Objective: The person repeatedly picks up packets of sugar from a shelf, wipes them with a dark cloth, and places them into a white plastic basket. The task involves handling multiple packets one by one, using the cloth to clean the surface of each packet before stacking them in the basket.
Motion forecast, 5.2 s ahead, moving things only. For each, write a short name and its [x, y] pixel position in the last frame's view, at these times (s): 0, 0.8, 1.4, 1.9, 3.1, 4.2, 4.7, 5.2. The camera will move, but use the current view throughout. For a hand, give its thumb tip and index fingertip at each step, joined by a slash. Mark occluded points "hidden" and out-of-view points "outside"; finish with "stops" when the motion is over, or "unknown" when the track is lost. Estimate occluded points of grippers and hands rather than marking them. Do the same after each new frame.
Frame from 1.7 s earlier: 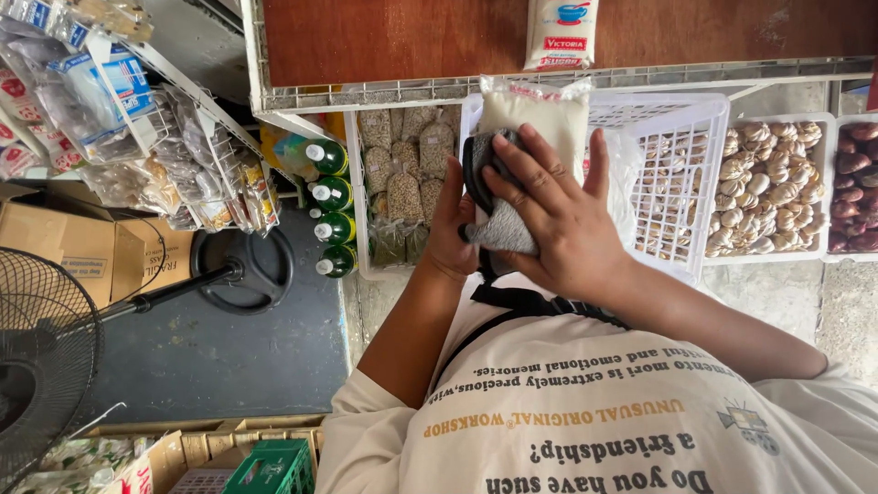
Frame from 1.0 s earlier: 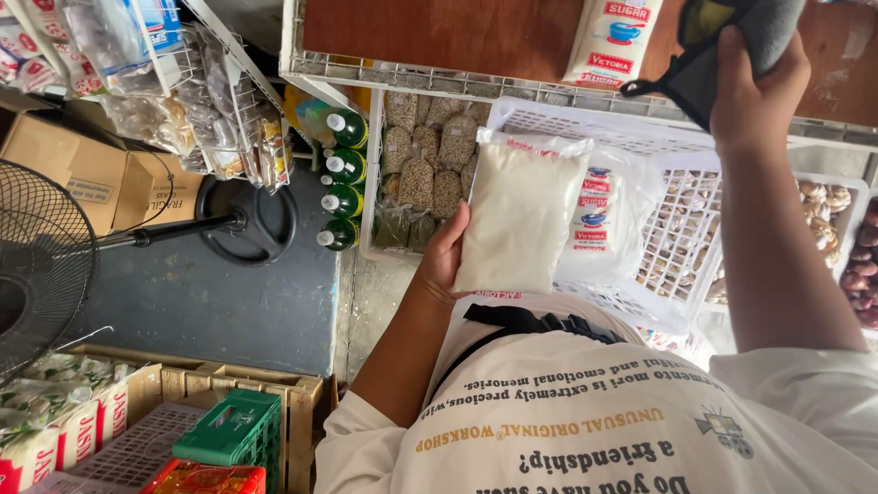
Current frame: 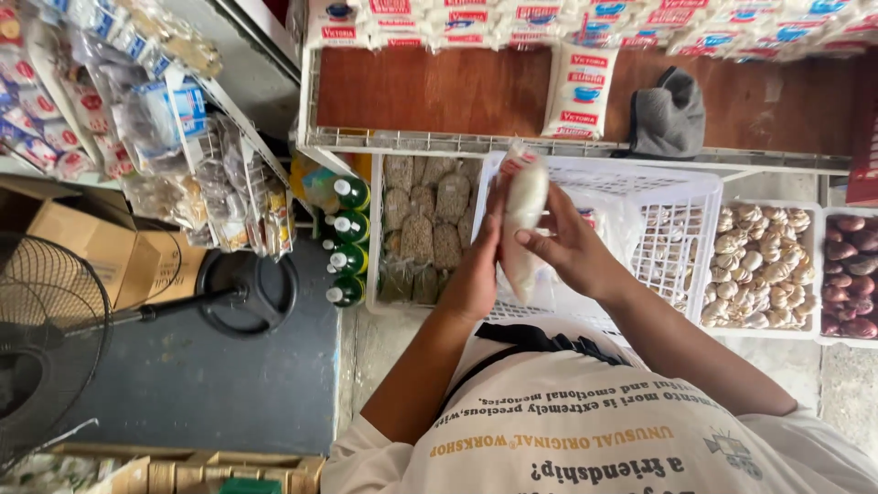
Victoria sugar packet: [523, 220] [549, 215] [571, 222] [609, 242] [553, 235] [552, 226] [569, 227] [569, 227]
left hand: [485, 219]/[506, 180] [540, 232]/[538, 188] [558, 228]/[556, 185] [608, 237]/[599, 216] [554, 245]/[520, 212] [538, 233]/[530, 201] [395, 139]/[397, 127] [314, 22]/[336, 39]
right hand: [523, 236]/[527, 186] [586, 185]/[555, 180] [597, 209]/[597, 177] [628, 236]/[626, 212] [557, 219]/[561, 214] [566, 215]/[576, 199] [531, 135]/[520, 134] [403, 39]/[389, 52]

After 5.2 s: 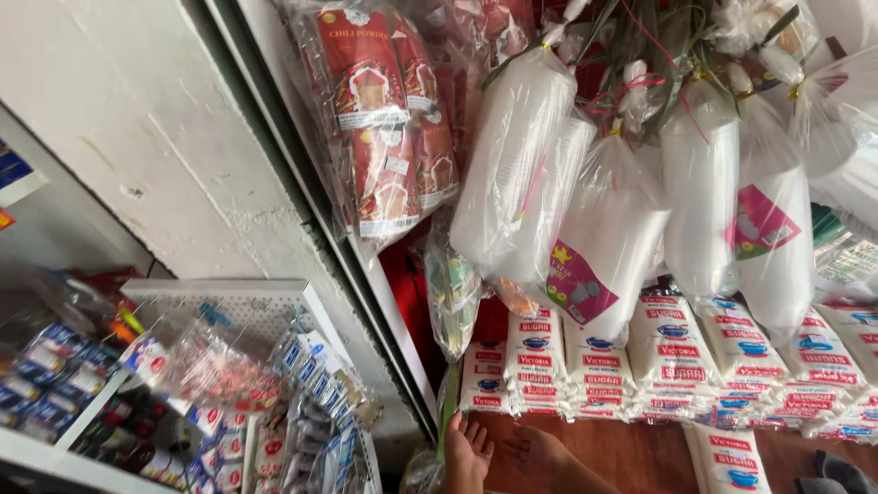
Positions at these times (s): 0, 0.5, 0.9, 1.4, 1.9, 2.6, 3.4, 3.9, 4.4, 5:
dark gray cloth: [837, 479] [837, 479] [837, 479] [837, 479] [837, 479] [837, 479] outside outside outside outside
Victoria sugar packet: [486, 376] [482, 375] [487, 376] [480, 386] [504, 461] outside outside outside outside outside
left hand: [456, 409]/[465, 418] [457, 393]/[468, 395] [476, 390]/[480, 406] [474, 403]/[464, 406] outside outside outside outside outside outside
right hand: [521, 423]/[506, 430] [508, 411]/[498, 412] [507, 409]/[498, 413] [506, 416]/[490, 422] [524, 468]/[506, 471] outside outside outside outside outside

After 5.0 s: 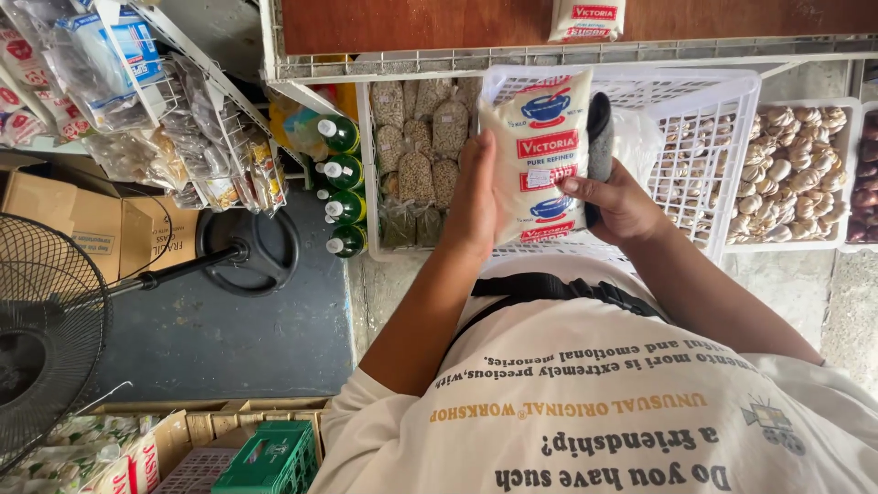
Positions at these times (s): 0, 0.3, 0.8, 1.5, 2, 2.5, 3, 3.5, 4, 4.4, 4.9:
dark gray cloth: [599, 151] [601, 152] [594, 155] [594, 155] [613, 143] [516, 187] [580, 93] [677, 23] outside outside outside
Victoria sugar packet: [540, 162] [538, 171] [532, 175] [532, 177] [540, 152] [523, 119] [539, 190] [527, 182] [532, 178] [632, 152] [624, 191]
left hand: [482, 135]/[509, 123] [484, 111]/[499, 130] [491, 129]/[495, 137] [493, 142]/[495, 142] [449, 151]/[435, 111] [449, 156]/[517, 140] [451, 142]/[540, 130] [449, 158]/[518, 138] [457, 163]/[526, 143] [596, 121]/[592, 105] [590, 153]/[581, 153]
right hand: [568, 185]/[552, 153] [565, 200]/[550, 161] [559, 202]/[546, 162] [558, 205]/[547, 162] [564, 191]/[564, 148] [505, 274]/[495, 193] [549, 185]/[547, 116] outside/[726, 18] [697, 7]/outside [637, 173]/[635, 122] [632, 194]/[610, 199]

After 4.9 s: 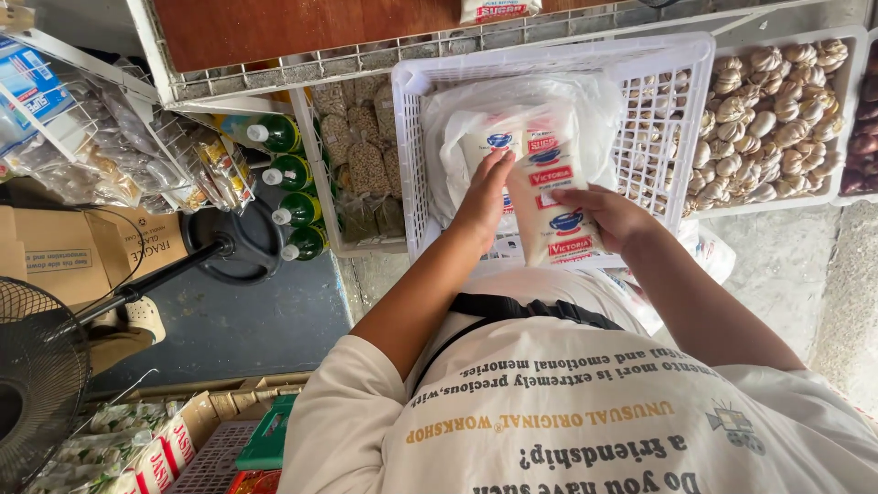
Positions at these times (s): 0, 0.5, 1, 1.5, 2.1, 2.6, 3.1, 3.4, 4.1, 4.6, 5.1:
Victoria sugar packet: [551, 189] [510, 197] [552, 168] [545, 160] [546, 155] [563, 150] stops
Victoria sugar packet: hidden hidden hidden hidden hidden outside outside outside outside outside [355, 170]
left hand: [507, 156]/[509, 148] [454, 154]/[453, 154] [481, 166]/[437, 144] [505, 173]/[456, 136] [510, 190]/[466, 140] [418, 168]/[410, 133] outside outside outside [101, 38]/[135, 10] [297, 158]/[355, 133]
right hand: [558, 194]/[542, 196] [508, 178]/[488, 179] [547, 152]/[543, 152] [546, 139]/[549, 128] [553, 168]/[588, 116] [519, 120]/[532, 89] outside outside outside [211, 18]/outside [402, 205]/[358, 160]

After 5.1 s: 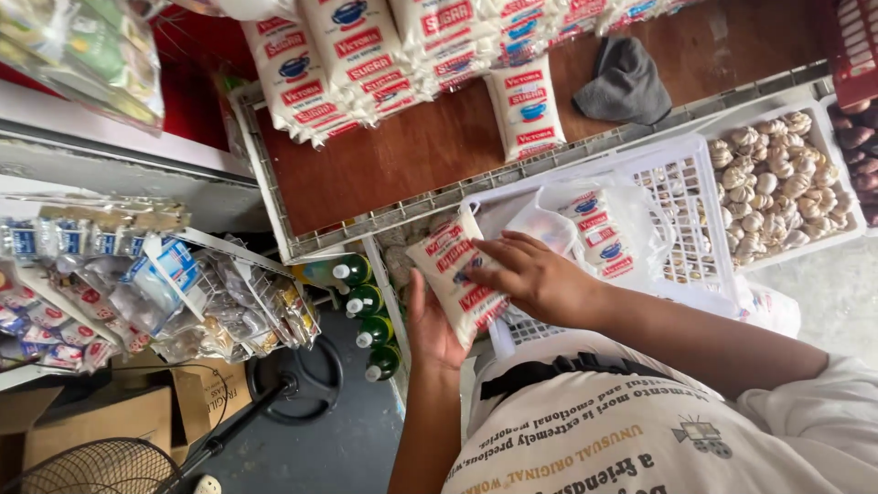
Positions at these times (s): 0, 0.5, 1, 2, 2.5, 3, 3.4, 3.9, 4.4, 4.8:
dark gray cloth: [624, 85] [625, 81] [619, 109] [629, 229] [626, 284] [572, 341] [534, 350] [611, 108] [630, 97] [644, 89]
Victoria sugar packet: [462, 274] [517, 289] [535, 284] [577, 290] [565, 279] [530, 267] [539, 271] [550, 285] [525, 274] [574, 240]
left hand: [412, 276]/[447, 251] [493, 292]/[494, 267] [487, 285]/[509, 260] [532, 271]/[563, 256] [542, 266]/[533, 247] [487, 248]/[514, 210] [502, 241]/[542, 217] [483, 231]/[517, 208] [473, 247]/[511, 223] [532, 221]/[542, 209]
right hand: [503, 294]/[471, 265] [592, 126]/[617, 68] [621, 123]/[633, 102] [587, 241]/[582, 217] [598, 275]/[560, 269] [553, 350]/[553, 282] [528, 375]/[494, 306] [586, 125]/[597, 98] unknown

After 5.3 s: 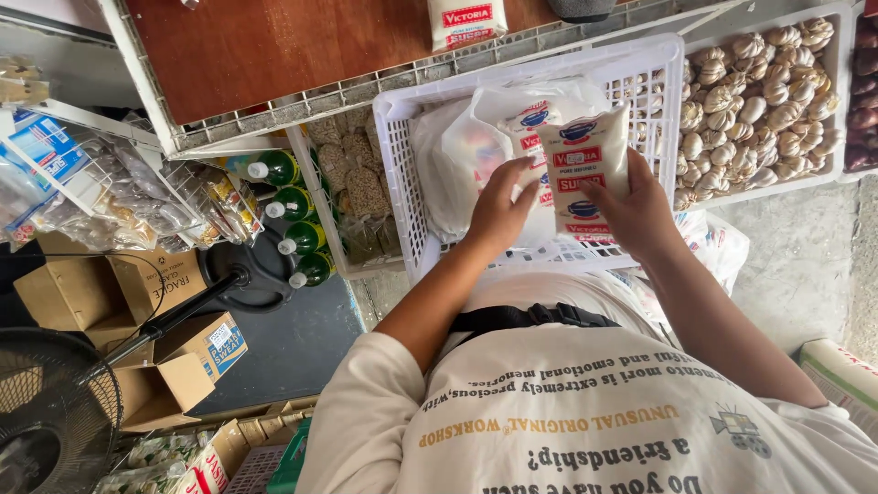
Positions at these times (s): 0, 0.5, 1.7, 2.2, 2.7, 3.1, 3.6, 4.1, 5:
Victoria sugar packet: [587, 176] [528, 183] [483, 160] [467, 151] [490, 191] stops
Victoria sugar packet: outside outside outside outside outside outside outside outside [403, 217]
left hand: [533, 186]/[530, 161] [451, 198]/[447, 184] [448, 223]/[439, 192] [447, 218]/[440, 182] [256, 120]/[157, 65] outside outside outside [386, 231]/[395, 196]
right hand: [584, 186]/[597, 156] [534, 197]/[546, 164] [467, 209]/[467, 152] [468, 209]/[452, 163] [393, 95]/[392, 78] outside outside [119, 13]/outside [508, 100]/[533, 15]

